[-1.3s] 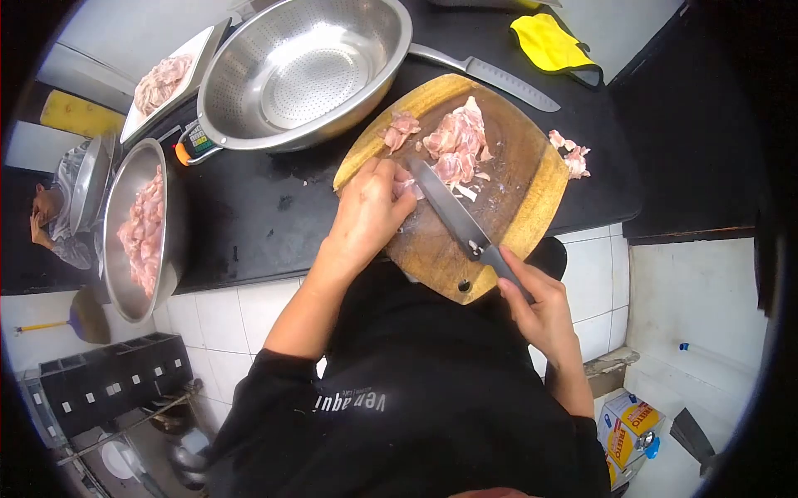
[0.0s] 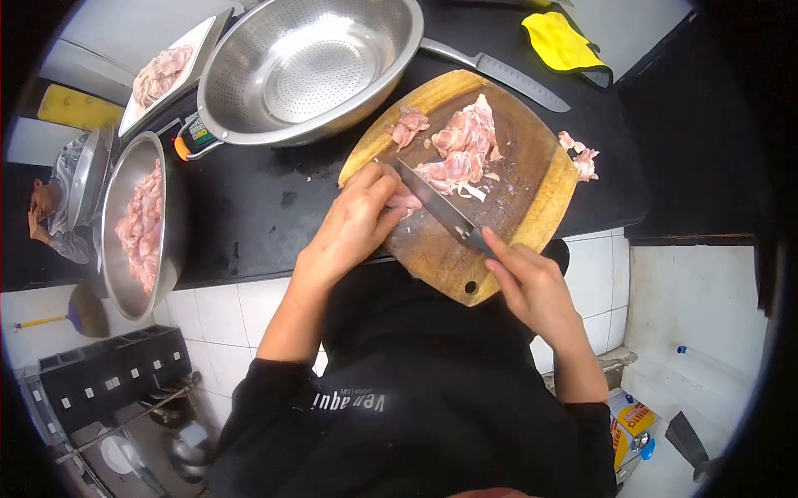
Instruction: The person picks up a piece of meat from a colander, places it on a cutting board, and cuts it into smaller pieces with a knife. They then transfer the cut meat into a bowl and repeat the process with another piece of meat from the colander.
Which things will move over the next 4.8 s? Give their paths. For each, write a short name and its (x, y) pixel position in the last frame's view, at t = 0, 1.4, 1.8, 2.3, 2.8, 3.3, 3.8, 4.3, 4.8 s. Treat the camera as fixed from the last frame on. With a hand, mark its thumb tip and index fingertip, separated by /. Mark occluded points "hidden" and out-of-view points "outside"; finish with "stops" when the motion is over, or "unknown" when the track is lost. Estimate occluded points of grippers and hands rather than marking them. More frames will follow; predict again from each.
dark-handled kitchen knife: (449, 215) (501, 193) (468, 226) (474, 219) (475, 231) (479, 244) (479, 238) (519, 193) (473, 202)
handful of diced chicken: (408, 126) (408, 126) (408, 126) (408, 126) (408, 126) (408, 126) (414, 135) (419, 128) (410, 145)
left hand: (404, 198)/(404, 186) (434, 174)/(431, 165) (420, 173)/(410, 170) (429, 175)/(418, 160) (423, 174)/(412, 166) (409, 162)/(403, 159) (402, 142)/(403, 127) (404, 152)/(406, 106) (415, 150)/(410, 133)
right hand: (492, 265)/(485, 225) (536, 256)/(541, 222) (505, 288)/(508, 252) (511, 288)/(513, 246) (502, 290)/(506, 248) (514, 308)/(517, 269) (517, 297)/(520, 260) (550, 257)/(556, 221) (510, 257)/(514, 217)

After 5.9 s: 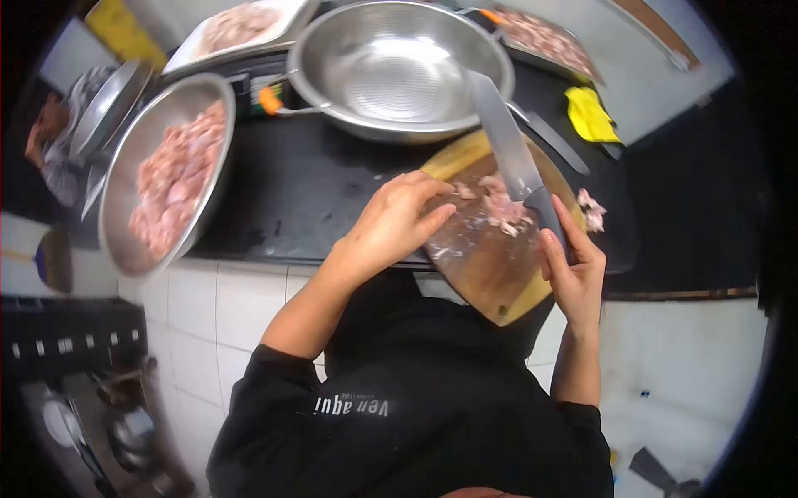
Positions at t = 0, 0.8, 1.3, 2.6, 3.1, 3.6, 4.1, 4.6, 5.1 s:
dark-handled kitchen knife: (519, 164) (567, 213) (555, 203) (553, 234) (561, 237) (553, 239) (543, 227) (558, 230) (539, 237)
large piece of raw chicken: (503, 203) (524, 190) (522, 187) (529, 188) (523, 186) (536, 179) stops
left hand: (449, 206)/(449, 186) (527, 168)/(532, 154) (502, 205)/(497, 194) (513, 202)/(507, 186) (498, 191)/(490, 184) (514, 201)/(512, 180) (500, 202)/(491, 190) (504, 197)/(496, 187) (490, 209)/(487, 191)
right hand: (541, 233)/(550, 195) (579, 265)/(586, 243) (571, 246)/(578, 220) (572, 291)/(577, 267) (575, 297)/(582, 271) (574, 288)/(577, 264) (563, 271)/(567, 244) (573, 289)/(579, 264) (557, 289)/(564, 257)

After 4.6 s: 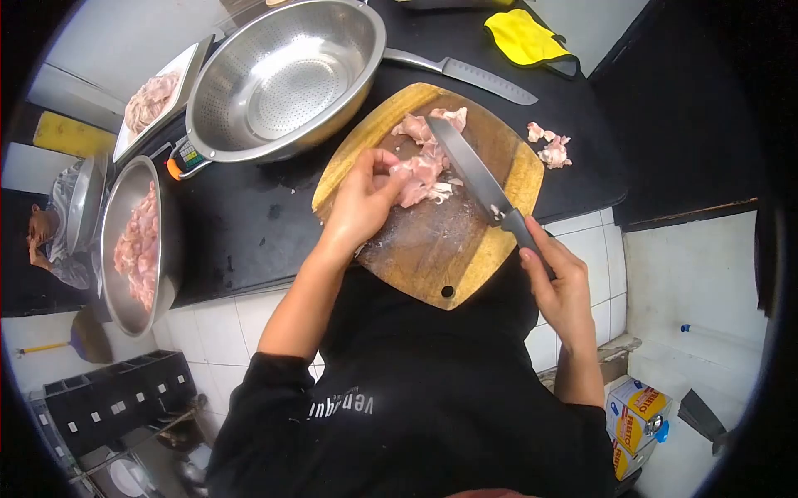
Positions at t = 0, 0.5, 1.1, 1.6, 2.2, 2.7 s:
dark-handled kitchen knife: (484, 186) (460, 201) (444, 191) (466, 224) (469, 208) (445, 233)
small slice of raw chicken: (415, 178) (414, 186) (415, 193) (377, 165) (405, 186) (404, 190)
left hand: (407, 169)/(399, 161) (404, 185)/(396, 167) (414, 184)/(410, 173) (366, 148)/(369, 144) (400, 192)/(396, 160) (399, 194)/(394, 180)
right hand: (523, 252)/(524, 219) (501, 256)/(498, 217) (474, 245)/(466, 202) (507, 278)/(506, 236) (508, 272)/(508, 235) (481, 296)/(480, 252)

